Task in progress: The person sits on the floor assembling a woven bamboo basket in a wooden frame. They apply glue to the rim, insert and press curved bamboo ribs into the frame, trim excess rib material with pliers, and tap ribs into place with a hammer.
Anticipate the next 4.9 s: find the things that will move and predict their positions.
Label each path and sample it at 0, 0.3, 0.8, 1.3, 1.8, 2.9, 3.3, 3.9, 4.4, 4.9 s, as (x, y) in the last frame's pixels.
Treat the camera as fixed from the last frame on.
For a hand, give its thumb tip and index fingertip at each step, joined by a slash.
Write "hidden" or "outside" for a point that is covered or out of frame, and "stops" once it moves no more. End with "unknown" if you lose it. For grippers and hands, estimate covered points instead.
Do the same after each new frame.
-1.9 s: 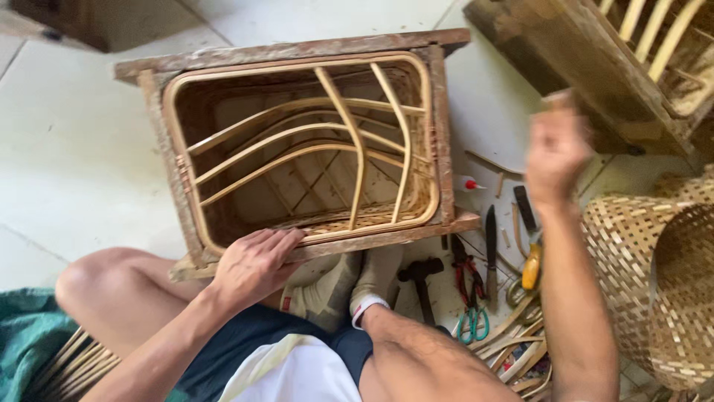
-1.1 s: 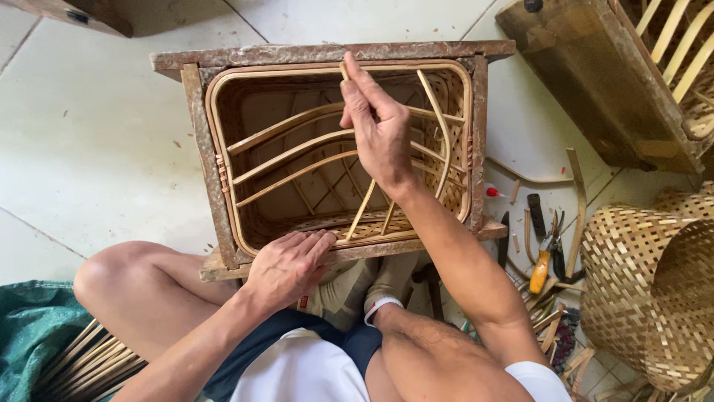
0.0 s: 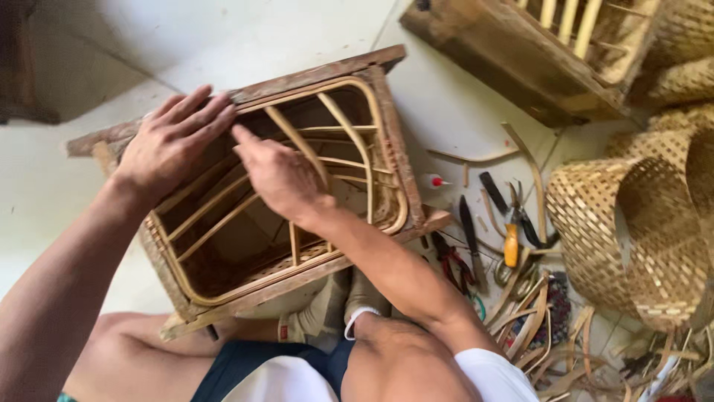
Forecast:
wooden frame holding woven basket: (273, 190) (264, 185) (264, 185) (286, 178) (288, 179) (278, 185) (251, 183) (258, 177) (266, 171) (267, 169)
curved bamboo rib: (287, 201) (289, 186) stops
curved bamboo rib: hidden hidden (526, 38) (253, 199) (255, 201) (248, 211) stops
small glue bottle with red cap: (433, 181) (433, 181) (433, 181) (433, 181) hidden hidden (403, 139) (468, 143) (462, 132) (462, 132)
dark hammer: (412, 284) (412, 284) (412, 284) (412, 284) (412, 284) (412, 284) (412, 284) (412, 284) (412, 284) (449, 279)
left hand: (210, 136)/(238, 105) (194, 206)/(196, 174) (246, 306)/(238, 274) (274, 309)/(268, 276) (165, 195)/(139, 167) (156, 173)/(172, 143) (228, 325)/(252, 301) (249, 318)/(265, 290) (253, 319)/(275, 278) (247, 320)/(274, 272)
right hand: (237, 153)/(232, 127) (402, 110)/(399, 96) (499, 68)/(501, 55) (237, 158)/(227, 123) (237, 159)/(228, 125) (313, 153)/(310, 131) (390, 146)/(408, 155) (454, 131)/(461, 130) (451, 273)/(447, 281) (435, 304)/(426, 296)

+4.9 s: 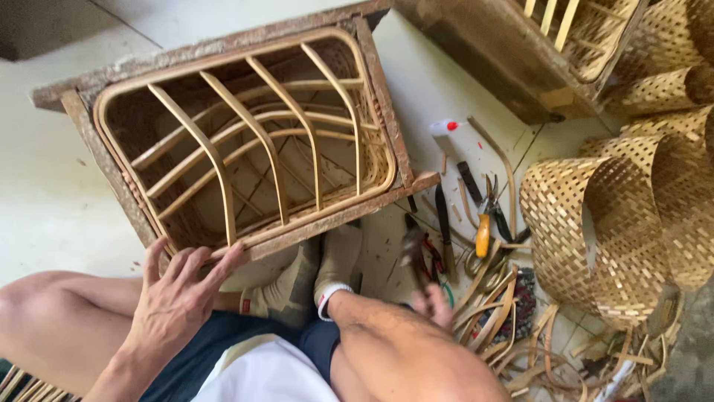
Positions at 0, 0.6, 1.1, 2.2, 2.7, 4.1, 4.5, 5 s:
wooden frame holding woven basket: (243, 140) (249, 145) (266, 141) (288, 118) (281, 126) (265, 145) (274, 145) (272, 161)
dark hammer: (417, 266) (431, 215) (364, 237) (169, 146) (153, 69) (229, 60) (184, 69) (370, 41)
left hand: (208, 289)/(241, 240) (214, 289)/(241, 239) (183, 249)/(165, 215) (126, 233)/(160, 211) (146, 230)/(163, 221) (39, 35)/(43, 30) outside/(34, 15) (108, 41)/(115, 78)
right hand: (400, 284)/(392, 277) (434, 246)/(424, 233) (390, 264)/(383, 242) (180, 176)/(182, 152) (165, 106)/(174, 103) (258, 95)/(249, 79) (203, 92)/(201, 76) (369, 80)/(366, 80)

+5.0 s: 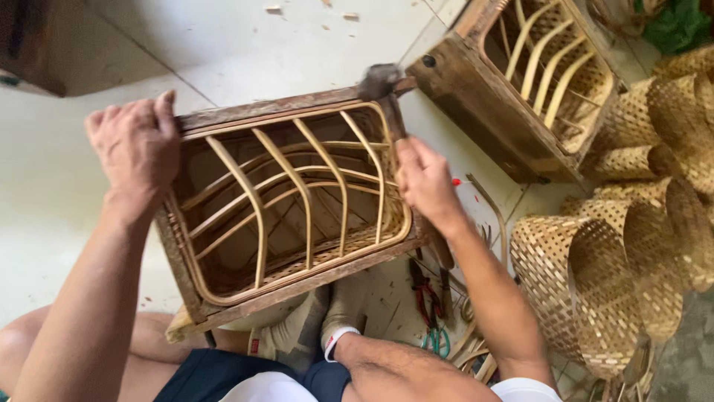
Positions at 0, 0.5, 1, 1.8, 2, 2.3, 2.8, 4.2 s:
wooden frame holding woven basket: (292, 207) (277, 195) (266, 194) (262, 193) (260, 188) (240, 186) (268, 190) (240, 132)
dark hammer: (392, 114) (431, 151) (474, 270) (474, 278) (451, 329) (438, 334) (409, 307) (409, 307)
left hand: (169, 98)/(164, 127) (231, 268)/(228, 243) (247, 312)/(262, 287) (250, 307)/(248, 282) (233, 304)/(227, 276) (177, 298)/(165, 256) (193, 178)/(193, 161) (232, 227)/(225, 228)
right hand: (394, 149)/(387, 146) (420, 176)/(413, 166) (425, 289)/(417, 281) (423, 308)/(422, 296) (405, 351)/(414, 340) (390, 337)/(401, 328) (409, 300)/(427, 282) (326, 269)/(335, 250)

